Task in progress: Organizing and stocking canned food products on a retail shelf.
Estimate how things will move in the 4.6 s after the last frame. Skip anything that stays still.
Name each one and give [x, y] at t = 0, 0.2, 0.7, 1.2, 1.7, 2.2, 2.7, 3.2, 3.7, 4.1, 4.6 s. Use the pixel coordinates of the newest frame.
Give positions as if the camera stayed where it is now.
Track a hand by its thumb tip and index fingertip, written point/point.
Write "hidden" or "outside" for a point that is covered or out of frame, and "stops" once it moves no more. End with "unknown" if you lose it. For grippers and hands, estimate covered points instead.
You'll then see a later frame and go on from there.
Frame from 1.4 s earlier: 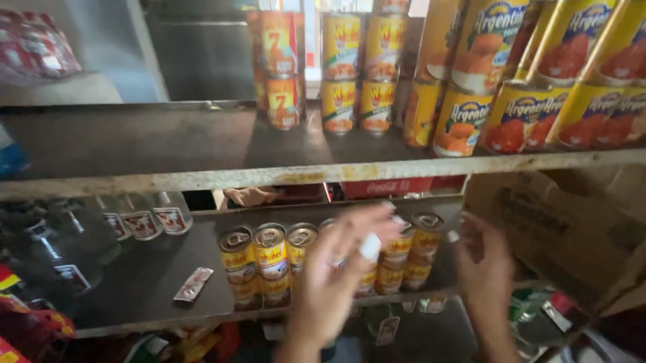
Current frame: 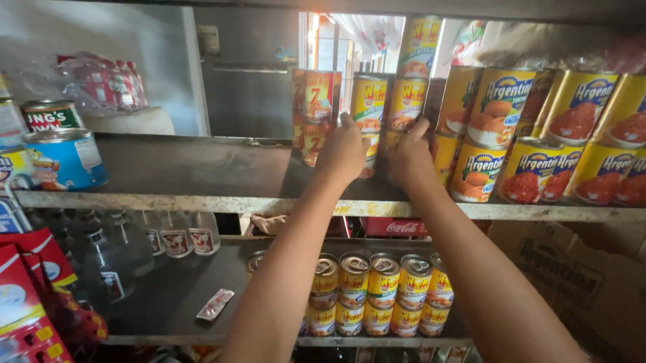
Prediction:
stack of two yellow Wow Ulam cans (green-striped top can): [367, 123] [358, 126] [311, 134] [301, 130] [300, 135] [296, 134] [288, 134] [274, 134] stops
stack of two yellow Wow Ulam cans (pink-striped top can): [404, 121] [406, 119] [403, 125] [386, 126] [365, 134] [341, 139] [336, 143] stops
single yellow Wow Ulam Afritada can: [419, 47] [422, 42] [419, 44] [403, 37] [379, 37] [353, 39] [345, 40] stops
stack of two blue Purefoods corned beef cans: hidden [365, 110] [365, 110] [365, 110] [365, 110] [365, 110] [382, 119] [385, 121] [381, 128] [378, 136] [373, 143]
left hand: [369, 139]/[348, 123] [360, 140]/[338, 123] [308, 150]/[291, 132] [307, 150]/[282, 123] [304, 152]/[283, 126] [298, 149]/[279, 123] [293, 152]/[273, 124] stops
right hand: [386, 146]/[421, 121] [391, 142]/[420, 120] [391, 149]/[421, 116] [376, 153]/[413, 116] [356, 161]/[392, 119] [331, 165]/[363, 126] [380, 120]/[403, 109] [377, 147]/[387, 144] [370, 155]/[388, 148] [367, 167]/[394, 145] [361, 176]/[390, 148]

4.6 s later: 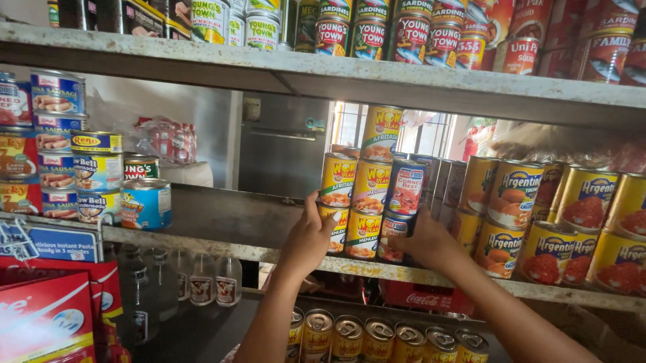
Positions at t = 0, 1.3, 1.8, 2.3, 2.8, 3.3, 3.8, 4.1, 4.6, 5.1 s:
stack of two yellow Wow Ulam cans (green-striped top can): [336, 205] [313, 202] [326, 203] [333, 209] [337, 208] [373, 224] stops
single yellow Wow Ulam Afritada can: [382, 134] [382, 134] [382, 134] [382, 134] [382, 134] [382, 134] [387, 132] [407, 133] [474, 293] [356, 322]
stack of two blue Purefoods corned beef cans: hidden [440, 198] [444, 197] [430, 207] [437, 216] [443, 223] stops
left hand: [333, 216]/[318, 193] [341, 222]/[328, 196] [341, 224]/[322, 201] [339, 225]/[333, 202] [340, 222]/[332, 201] [309, 166]/[306, 158] [382, 135]/[376, 123] [395, 165]/[384, 134] [449, 340]/[447, 299] [325, 341]/[334, 312]
right hand: [389, 240]/[415, 218] [398, 221]/[397, 226] [415, 207]/[417, 200] [419, 223]/[428, 222] [426, 236]/[444, 232] [443, 166]/[466, 139] [390, 134]/[389, 130] [407, 145]/[422, 118] [486, 317]/[494, 282] [368, 338]/[375, 304]

